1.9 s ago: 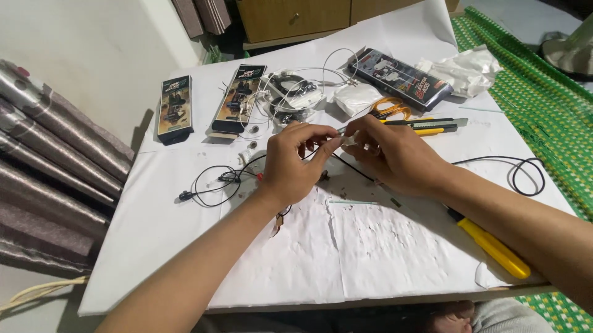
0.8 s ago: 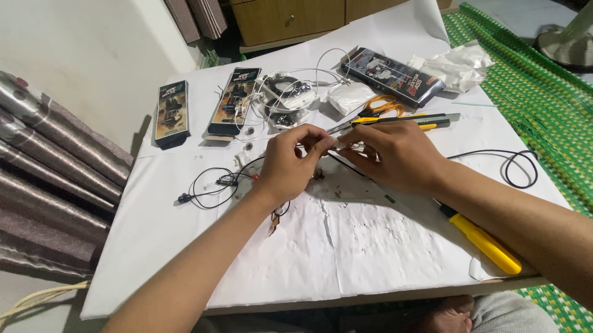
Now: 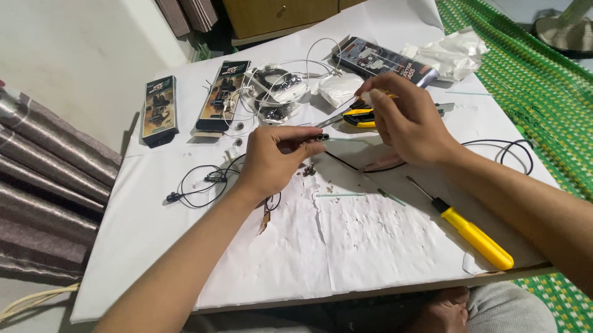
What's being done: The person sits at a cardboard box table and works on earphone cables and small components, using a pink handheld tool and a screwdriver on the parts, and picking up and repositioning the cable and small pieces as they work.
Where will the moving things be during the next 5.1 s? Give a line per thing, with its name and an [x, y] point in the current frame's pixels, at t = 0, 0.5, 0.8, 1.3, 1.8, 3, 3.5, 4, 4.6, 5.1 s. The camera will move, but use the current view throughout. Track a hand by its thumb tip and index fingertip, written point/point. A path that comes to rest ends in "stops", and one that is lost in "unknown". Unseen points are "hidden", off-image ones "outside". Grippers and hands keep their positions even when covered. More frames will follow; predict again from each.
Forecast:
black wired earphones: [325, 150] [327, 152] [327, 152] [315, 144] [314, 144] [314, 144] [323, 149] [317, 148] stops
thin mint-green stick: [340, 194] [340, 194] [340, 194] [340, 194] [340, 194] [340, 194] [340, 194] [340, 194] [341, 198] [351, 170]
small whitish applicator stick: [382, 93] [386, 88] [387, 89] [396, 88] [395, 87] [394, 86] [386, 85] hidden hidden hidden
left hand: [326, 145]/[322, 131] [323, 148]/[321, 140] [324, 148]/[322, 141] [308, 140]/[307, 135] [307, 139]/[307, 141] [305, 140]/[305, 141] [319, 147]/[315, 146] [316, 141]/[314, 146] [309, 132]/[305, 148] [310, 128]/[307, 150]
right hand: [377, 94]/[360, 90] [386, 86]/[370, 87] [387, 86]/[370, 86] [387, 88]/[374, 89] [386, 90]/[374, 90] [391, 88]/[380, 88] [389, 94]/[376, 82] [397, 160]/[403, 137] [358, 208]/[354, 198] [355, 174]/[349, 178]

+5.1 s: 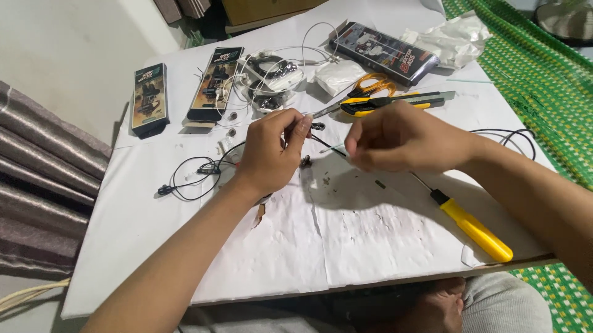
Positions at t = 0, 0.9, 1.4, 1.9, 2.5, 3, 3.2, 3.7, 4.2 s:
black wired earphones: [313, 136] [322, 138] stops
thin mint-green stick: [352, 159] [365, 124] [351, 131] [343, 129] [346, 123] [343, 126] [348, 117] [349, 114] [345, 127]
left hand: [309, 116]/[307, 139] [316, 120]/[315, 144] [315, 120]/[313, 146] [320, 123]/[317, 148] [317, 119]/[316, 144] [319, 120]/[317, 142] [319, 121]/[317, 143] stops
right hand: [357, 163]/[350, 168] [365, 113]/[359, 117] [350, 127]/[347, 112] [343, 130]/[342, 120] [348, 121]/[346, 133] [344, 126]/[343, 134] [349, 112]/[349, 123] [348, 112]/[349, 120] [344, 130]/[342, 132]

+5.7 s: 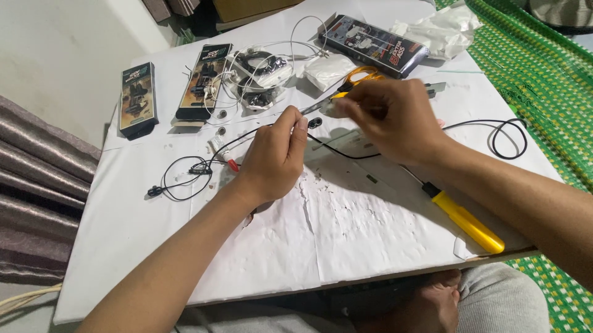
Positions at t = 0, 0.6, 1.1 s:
thin mint-green stick: [335, 104] [332, 120] [341, 98]
right hand: [340, 104]/[340, 110] [336, 116]/[339, 122] [342, 102]/[346, 109]

